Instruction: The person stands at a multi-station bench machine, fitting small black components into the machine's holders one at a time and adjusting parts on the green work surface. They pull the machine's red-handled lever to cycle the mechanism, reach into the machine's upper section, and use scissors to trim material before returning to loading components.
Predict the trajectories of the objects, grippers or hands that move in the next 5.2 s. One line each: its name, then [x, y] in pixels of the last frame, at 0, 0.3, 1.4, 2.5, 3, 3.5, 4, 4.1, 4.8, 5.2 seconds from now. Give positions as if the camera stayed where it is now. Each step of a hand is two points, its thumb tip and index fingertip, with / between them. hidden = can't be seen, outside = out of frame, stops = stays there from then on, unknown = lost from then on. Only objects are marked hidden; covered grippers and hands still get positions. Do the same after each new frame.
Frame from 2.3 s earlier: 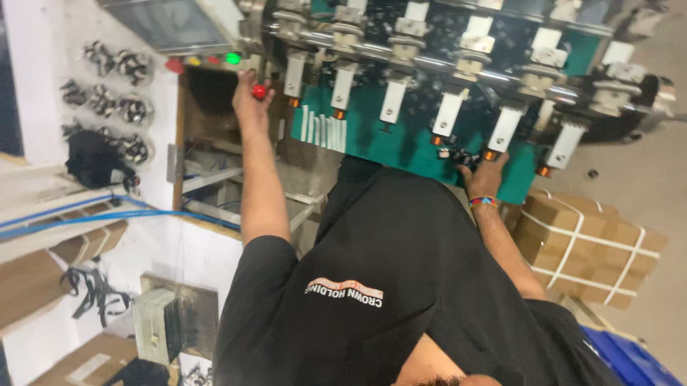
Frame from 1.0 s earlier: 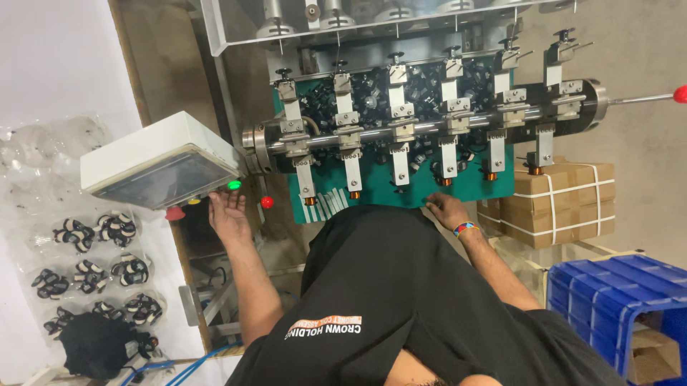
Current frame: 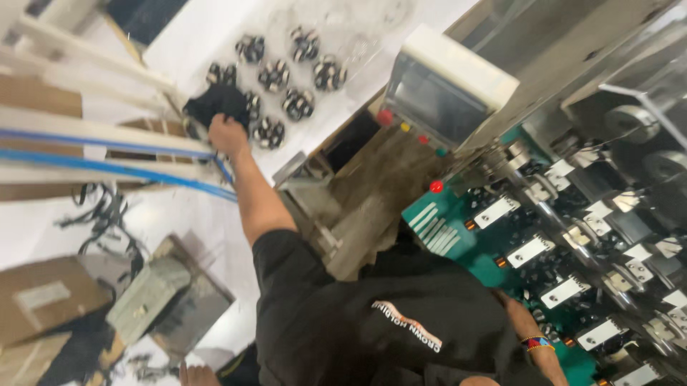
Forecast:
black cloth: [218, 105] [301, 145] [454, 224] [243, 66] [260, 62] stops
left hand: [232, 104]/[222, 101] [328, 172]/[319, 164] [436, 235]/[442, 184] [248, 80]/[235, 75] [507, 257]/[533, 259] [675, 280]/[682, 274] outside outside outside outside
right hand: [487, 298]/[483, 283] [437, 239]/[427, 216] [447, 179]/[467, 123] outside unknown

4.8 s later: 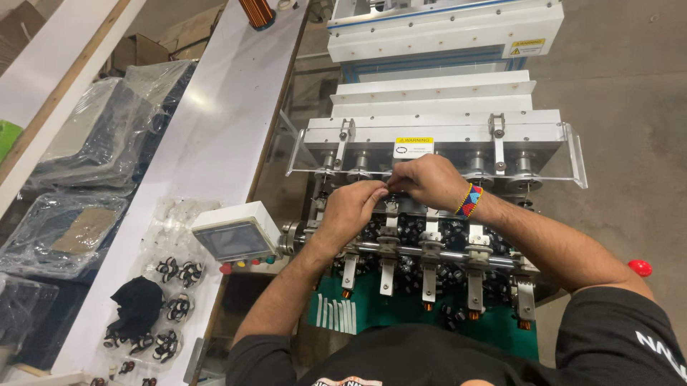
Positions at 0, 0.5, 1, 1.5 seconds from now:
left hand: [386, 189]/[385, 179] [383, 197]/[387, 209] [344, 223]/[337, 227] [383, 196]/[380, 180]
right hand: [394, 189]/[393, 185] [393, 204]/[390, 199] [413, 188]/[412, 185] [400, 187]/[400, 183]

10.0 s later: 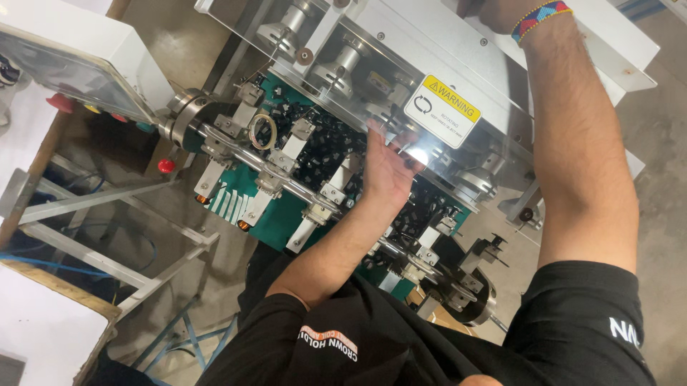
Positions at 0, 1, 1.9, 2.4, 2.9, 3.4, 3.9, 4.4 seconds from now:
clear hinged safety guard with warning label: [429, 116] [429, 116] [566, 10] [592, 34] [592, 34] hidden hidden hidden
left hand: [368, 123]/[394, 117] [392, 116]/[395, 102] [263, 213]/[286, 222] outside [258, 246]/[263, 247] [273, 245]/[267, 244] [312, 231]/[320, 237] [332, 233]/[346, 246]

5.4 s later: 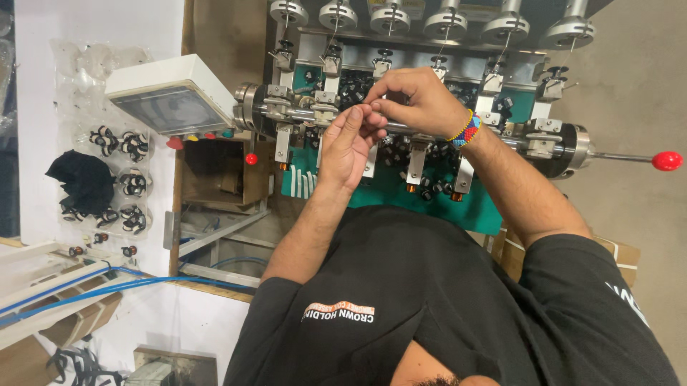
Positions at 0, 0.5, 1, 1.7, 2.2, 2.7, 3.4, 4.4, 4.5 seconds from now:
left hand: [352, 112]/[367, 110] [368, 79]/[381, 71] [395, 55]/[370, 22] [419, 107]/[414, 93] [415, 105]/[409, 93] [414, 105]/[408, 94] [413, 106]/[407, 94] [387, 52]/[386, 52] [385, 52]/[384, 51]
right hand: [375, 105]/[371, 101] [395, 44]/[393, 39] outside [434, 2]/[432, 4] [433, 7]/[432, 8] [436, 9]/[434, 10] [428, 11]/[427, 9] [411, 22]/[405, 15] [406, 16]/[402, 4]

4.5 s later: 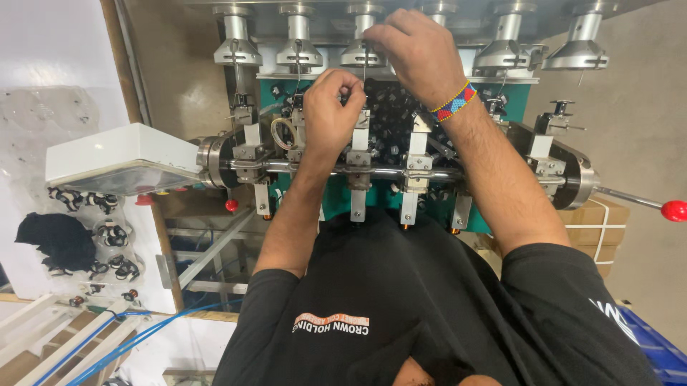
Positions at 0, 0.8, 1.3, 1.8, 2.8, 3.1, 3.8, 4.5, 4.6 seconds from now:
left hand: [358, 85]/[357, 84] [374, 209]/[377, 208] [363, 193]/[366, 183] [363, 203]/[364, 195] [365, 197]/[369, 189] [355, 197]/[358, 191] [406, 215]/[409, 207] [337, 176]/[338, 170] [339, 176]/[340, 169]
right hand: [378, 46]/[372, 35] [412, 206]/[405, 215] [370, 232]/[370, 241] [380, 247]/[370, 237] [237, 178]/[206, 167] [238, 187]/[202, 172] [419, 251]/[417, 244] [462, 150]/[471, 138] [461, 152]/[473, 138]

